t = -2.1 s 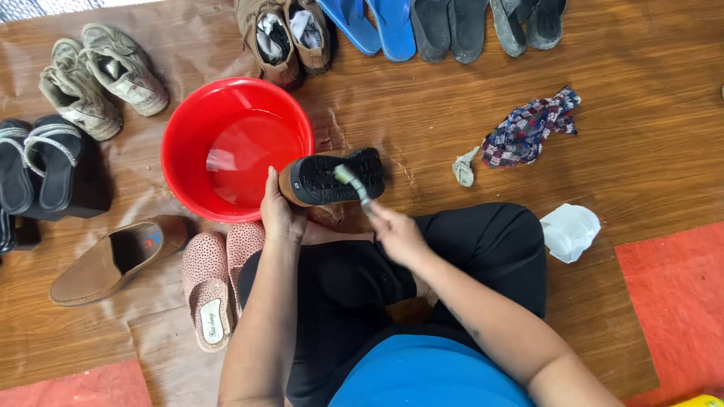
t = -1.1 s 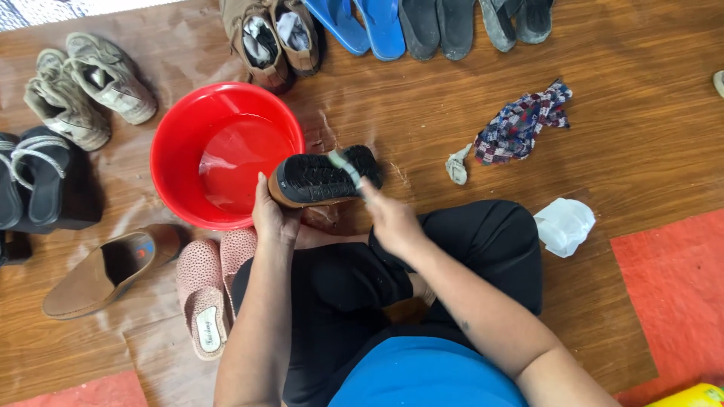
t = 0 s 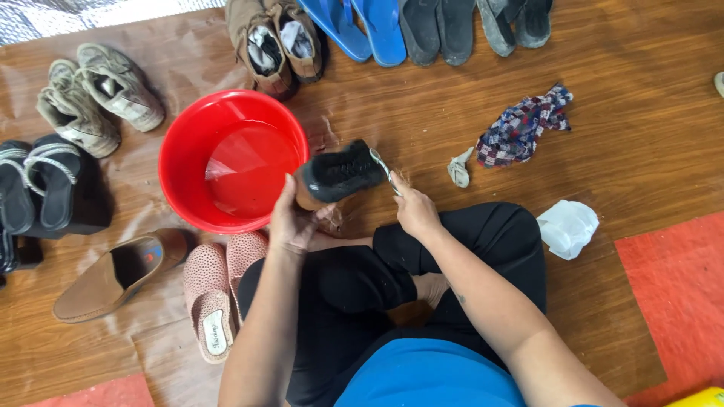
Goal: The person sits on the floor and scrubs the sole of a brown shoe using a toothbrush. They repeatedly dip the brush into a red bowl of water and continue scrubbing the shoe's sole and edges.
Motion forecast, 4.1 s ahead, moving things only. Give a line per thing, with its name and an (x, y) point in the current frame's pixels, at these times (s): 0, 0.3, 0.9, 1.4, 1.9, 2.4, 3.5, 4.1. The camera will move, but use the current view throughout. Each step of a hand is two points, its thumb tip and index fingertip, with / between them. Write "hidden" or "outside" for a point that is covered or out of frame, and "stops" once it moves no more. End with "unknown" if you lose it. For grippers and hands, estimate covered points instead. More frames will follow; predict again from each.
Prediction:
brown loafer with black sole: (337, 175) (326, 166) (328, 169) (329, 172) (329, 170) (328, 170) (333, 173) (333, 175)
white and green toothbrush: (388, 173) (368, 195) (359, 202) (362, 191) (339, 214) (365, 195) (370, 181) (374, 183)
left hand: (287, 174)/(307, 174) (288, 178)/(304, 173) (289, 179)/(302, 178) (279, 176)/(299, 183) (278, 176)/(300, 182) (278, 177)/(297, 183) (268, 168)/(293, 178) (267, 170)/(292, 183)
right hand: (397, 199)/(391, 174) (381, 227)/(374, 196) (376, 237)/(367, 209) (378, 221)/(369, 197) (359, 244)/(349, 220) (382, 226)/(376, 204) (387, 211)/(373, 183) (393, 214)/(379, 186)

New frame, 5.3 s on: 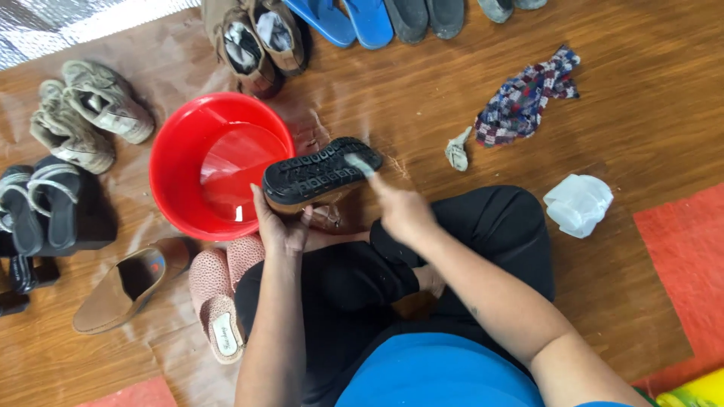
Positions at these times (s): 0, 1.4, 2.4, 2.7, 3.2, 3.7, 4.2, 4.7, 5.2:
white and green toothbrush: (368, 171) (344, 197) (337, 194) (348, 177) (339, 184) (371, 174) (381, 163) (386, 160) (355, 174)
left hand: (253, 175)/(280, 185) (259, 173)/(285, 183) (269, 173)/(295, 183) (250, 179)/(278, 184) (251, 180)/(276, 182) (256, 180)/(274, 185) (257, 179)/(276, 184) (251, 180)/(273, 181) (268, 179)/(285, 178)
right hand: (388, 206)/(372, 177) (376, 222)/(354, 204) (363, 220)/(349, 200) (371, 209)/(355, 181) (360, 215)/(346, 189) (390, 205)/(375, 180) (396, 190)/(385, 166) (401, 189)/(389, 163) (371, 204)/(361, 179)

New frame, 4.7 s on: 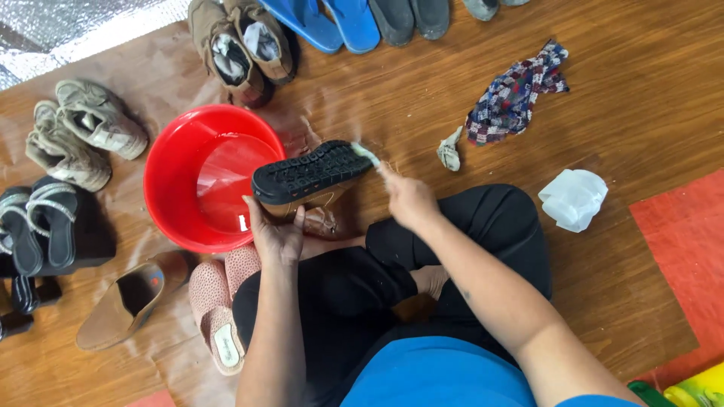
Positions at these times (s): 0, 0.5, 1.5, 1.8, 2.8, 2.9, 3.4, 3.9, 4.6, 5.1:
brown loafer with black sole: (311, 176) (311, 170) (323, 178) (325, 172) (325, 176) (326, 172) (323, 173) (318, 166) stops
white and green toothbrush: (376, 162) (345, 177) (352, 181) (334, 187) (354, 165) (332, 175) (341, 189) (364, 187) (405, 156) (408, 146)
left hand: (241, 189)/(264, 188) (258, 187)/(275, 185) (251, 183)/(277, 187) (254, 180)/(281, 184) (258, 179)/(282, 185) (256, 178)/(282, 184) (253, 177)/(280, 179) (259, 185)/(280, 191) (267, 185)/(280, 190) (271, 189)/(283, 194)
right hand: (393, 190)/(379, 164) (363, 207)/(352, 183) (375, 201)/(362, 182) (358, 209)/(345, 190) (383, 193)/(362, 168) (368, 205)/(342, 178) (376, 218)/(349, 192) (392, 207)/(374, 187) (426, 181)/(413, 159) (421, 167)/(414, 152)

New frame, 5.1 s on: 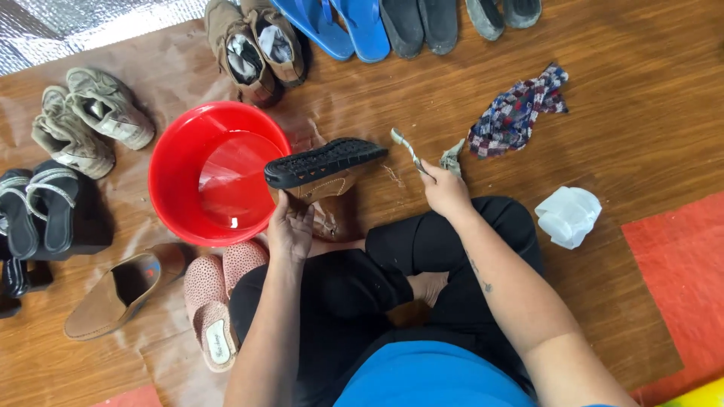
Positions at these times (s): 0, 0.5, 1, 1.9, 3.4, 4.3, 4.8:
brown loafer with black sole: (324, 170) (332, 170) (337, 172) (330, 177) (374, 122) (398, 157) (443, 123)
white and green toothbrush: (413, 155) (407, 166) (399, 169) (384, 176) (449, 135) (464, 131) (492, 128)
left hand: (278, 188)/(289, 193) (276, 184)/(289, 193) (267, 183)/(292, 188) (268, 179)/(285, 183) (383, 149)/(363, 129) (355, 166)/(355, 171) (426, 187)/(397, 183)
right hand: (425, 176)/(419, 162) (424, 182)/(415, 173) (417, 187)/(407, 174) (404, 203)/(395, 186) (453, 172)/(457, 153) (461, 167)/(463, 154) (480, 164)/(478, 150)

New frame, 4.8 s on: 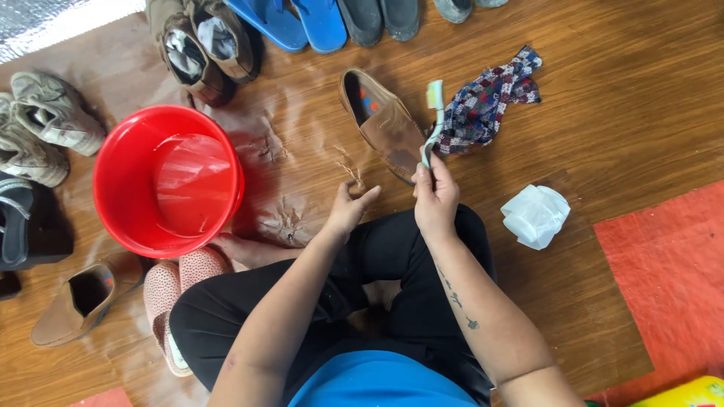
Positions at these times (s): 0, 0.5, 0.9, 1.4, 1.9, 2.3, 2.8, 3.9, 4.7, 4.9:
brown loafer with black sole: (384, 122) (383, 116) (384, 115) (363, 117) (294, 184) (305, 198) (266, 194) (228, 211) (237, 209) (236, 206)
white and green toothbrush: (436, 127) (457, 130) (460, 129) (456, 128) (444, 117) (253, 173) (225, 194) (323, 199) (310, 225) (316, 219)
left hand: (380, 187)/(355, 181) (432, 156)/(395, 133) (429, 160)/(394, 130) (412, 166)/(358, 142) (294, 211)/(314, 202) (333, 215)/(332, 206) (292, 205)/(314, 194) (238, 218)/(273, 207) (244, 218)/(281, 212) (244, 217)/(282, 212)
right hand: (423, 166)/(423, 151) (433, 165)/(430, 152) (436, 164)/(429, 151) (437, 163)/(433, 150) (431, 155)/(427, 146) (278, 184)/(271, 172) (229, 184)/(236, 182) (349, 229)/(342, 208) (347, 248)/(330, 236) (345, 248)/(335, 243)

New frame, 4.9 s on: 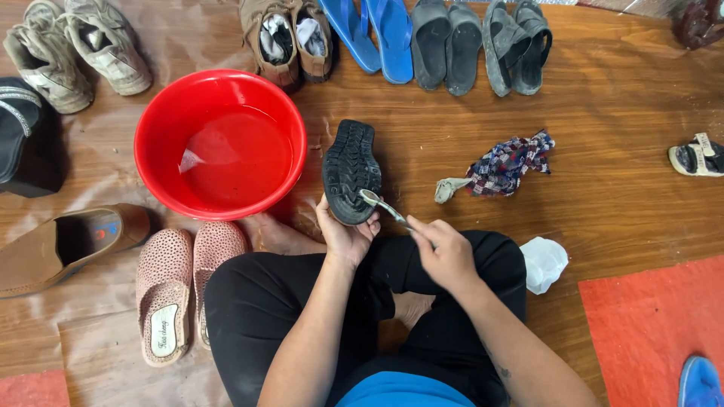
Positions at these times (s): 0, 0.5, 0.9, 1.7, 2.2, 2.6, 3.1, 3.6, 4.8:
white and green toothbrush: (391, 211) (381, 212) (390, 193) (382, 214) (385, 215) (373, 230) (373, 217) (365, 207) (379, 212)
left hand: (324, 192)/(360, 197) (334, 191)/(363, 201) (339, 190)/(369, 204) (336, 188)/(363, 199) (334, 190)/(365, 198) (330, 189)/(364, 194) (330, 191)/(361, 197) (336, 190)/(357, 195) (331, 195)/(356, 202)
right hand: (413, 243)/(404, 237) (408, 236)/(399, 223) (416, 221)/(406, 208) (408, 237)/(399, 221) (410, 246)/(401, 223) (405, 262)/(388, 243) (409, 249)/(388, 227) (391, 244)/(377, 220) (403, 253)/(390, 227)

